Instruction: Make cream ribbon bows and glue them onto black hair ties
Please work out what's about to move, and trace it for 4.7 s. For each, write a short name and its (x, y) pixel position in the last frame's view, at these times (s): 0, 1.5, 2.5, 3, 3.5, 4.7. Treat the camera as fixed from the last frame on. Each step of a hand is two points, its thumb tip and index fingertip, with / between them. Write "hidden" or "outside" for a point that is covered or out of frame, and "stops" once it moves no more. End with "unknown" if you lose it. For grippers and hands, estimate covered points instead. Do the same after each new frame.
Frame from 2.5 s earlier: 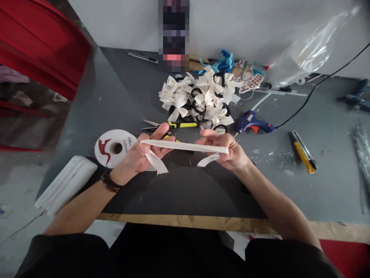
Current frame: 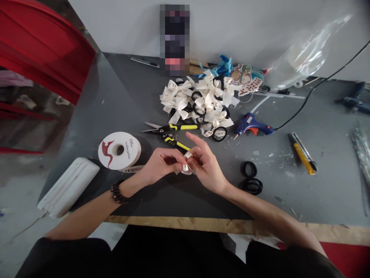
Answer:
left hand: (187, 169)/(185, 166) (186, 164)/(177, 165) (187, 170)/(180, 155) (186, 169)/(182, 168) (187, 171)/(176, 174) (180, 167)/(179, 173)
right hand: (185, 159)/(187, 139) (187, 156)/(187, 158) (190, 156)/(189, 160) (188, 161)/(187, 163) (186, 157)/(188, 162) (187, 153)/(188, 156)

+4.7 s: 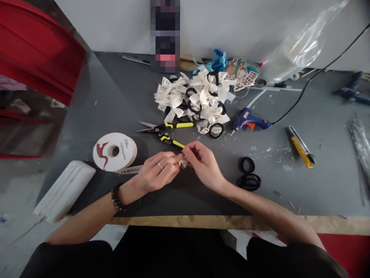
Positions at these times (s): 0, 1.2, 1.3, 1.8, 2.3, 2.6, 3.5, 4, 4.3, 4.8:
cream ribbon piece: (183, 162) (178, 155) (178, 155) (178, 150) (176, 151) (175, 149) (175, 147) (172, 153) (173, 156) (177, 159)
left hand: (177, 166)/(175, 172) (179, 153)/(167, 154) (180, 153)/(168, 155) (176, 150)/(166, 153) (176, 152)/(165, 156) (169, 147)/(159, 152) (158, 142)/(168, 136) (178, 155)/(168, 139) (181, 159)/(172, 147) (185, 164)/(172, 131)
right hand: (182, 152)/(184, 155) (182, 156)/(182, 151) (183, 155)/(183, 150) (183, 158)/(183, 158) (181, 153)/(184, 155) (183, 151)/(187, 154) (194, 151)/(189, 155) (182, 157)/(179, 149) (186, 153)/(184, 153) (185, 159)/(176, 153)

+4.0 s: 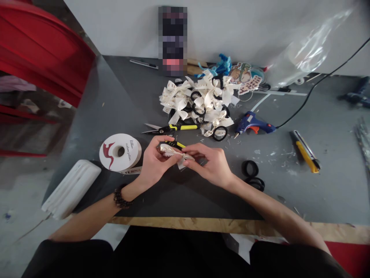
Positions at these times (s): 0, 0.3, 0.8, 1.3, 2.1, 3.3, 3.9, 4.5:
cream ribbon piece: (176, 154) (178, 158) (181, 160) (183, 161) (188, 155) (184, 158) (184, 163) (189, 165)
left hand: (182, 156)/(173, 141) (185, 160)/(176, 148) (189, 166)/(176, 133) (187, 163)/(177, 136) (178, 155)/(173, 132) (182, 157)/(179, 142) (185, 164)/(180, 143) (183, 161)/(182, 142)
right hand: (186, 159)/(184, 150) (190, 154)/(189, 155) (189, 161)/(181, 155) (187, 163)/(188, 162) (188, 158)/(191, 155) (183, 160)/(189, 154) (185, 158)/(186, 162) (186, 155)/(187, 159)

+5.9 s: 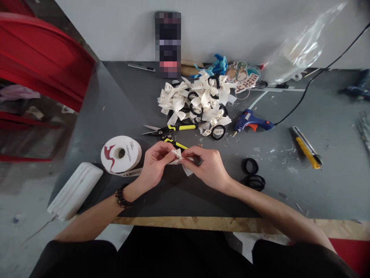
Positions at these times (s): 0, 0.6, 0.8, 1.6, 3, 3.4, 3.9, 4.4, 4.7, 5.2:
cream ribbon piece: (181, 159) (184, 162) (185, 163) (182, 158) (183, 161) (182, 159) (181, 157) (186, 152) (187, 149) (182, 146)
left hand: (177, 152)/(174, 152) (174, 155)/(181, 155) (179, 157)/(181, 155) (188, 162)/(180, 158) (188, 164)/(184, 158) (183, 161)/(183, 157) (185, 161)/(183, 156) (191, 154)/(186, 153) (195, 153)/(185, 150) (186, 146)/(175, 146)
right hand: (182, 160)/(181, 159) (183, 157)/(185, 159) (183, 157)/(183, 160) (185, 154)/(186, 157) (186, 156)/(185, 159) (185, 157)/(185, 155) (185, 158)/(186, 155) (192, 147)/(193, 146) (192, 145)/(193, 136) (187, 150)/(188, 139)

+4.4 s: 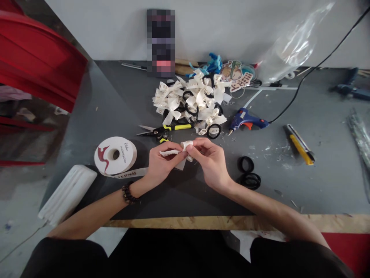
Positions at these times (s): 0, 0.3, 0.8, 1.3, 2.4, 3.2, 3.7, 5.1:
left hand: (187, 154)/(182, 152) (191, 152)/(181, 150) (182, 145)/(171, 146) (182, 146)/(171, 140) (186, 148)/(182, 147) (180, 149)/(181, 143) (171, 143)/(179, 140) (186, 151)/(185, 150)
right hand: (188, 146)/(189, 146) (188, 144)/(188, 136) (183, 150)/(184, 139) (189, 143)/(187, 141) (196, 142)/(190, 141) (183, 152)/(184, 144) (185, 149)/(184, 147) (193, 143)/(190, 145)

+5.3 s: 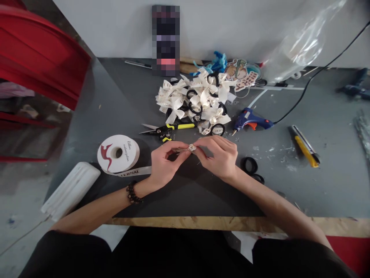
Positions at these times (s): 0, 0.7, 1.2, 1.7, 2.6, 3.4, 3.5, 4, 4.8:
left hand: (190, 152)/(188, 148) (190, 153)/(187, 149) (190, 152)/(186, 152) (187, 150)/(187, 148) (192, 159)/(182, 142) (192, 155)/(184, 140) (192, 153)/(185, 145) (192, 153)/(188, 153) (190, 151)/(186, 139)
right hand: (197, 145)/(193, 148) (197, 148)/(189, 150) (196, 148)/(188, 152) (194, 149)/(190, 152) (195, 150)/(191, 151) (197, 147)/(188, 147) (195, 147)/(190, 147) (191, 147)/(189, 147) (189, 148)/(190, 143)

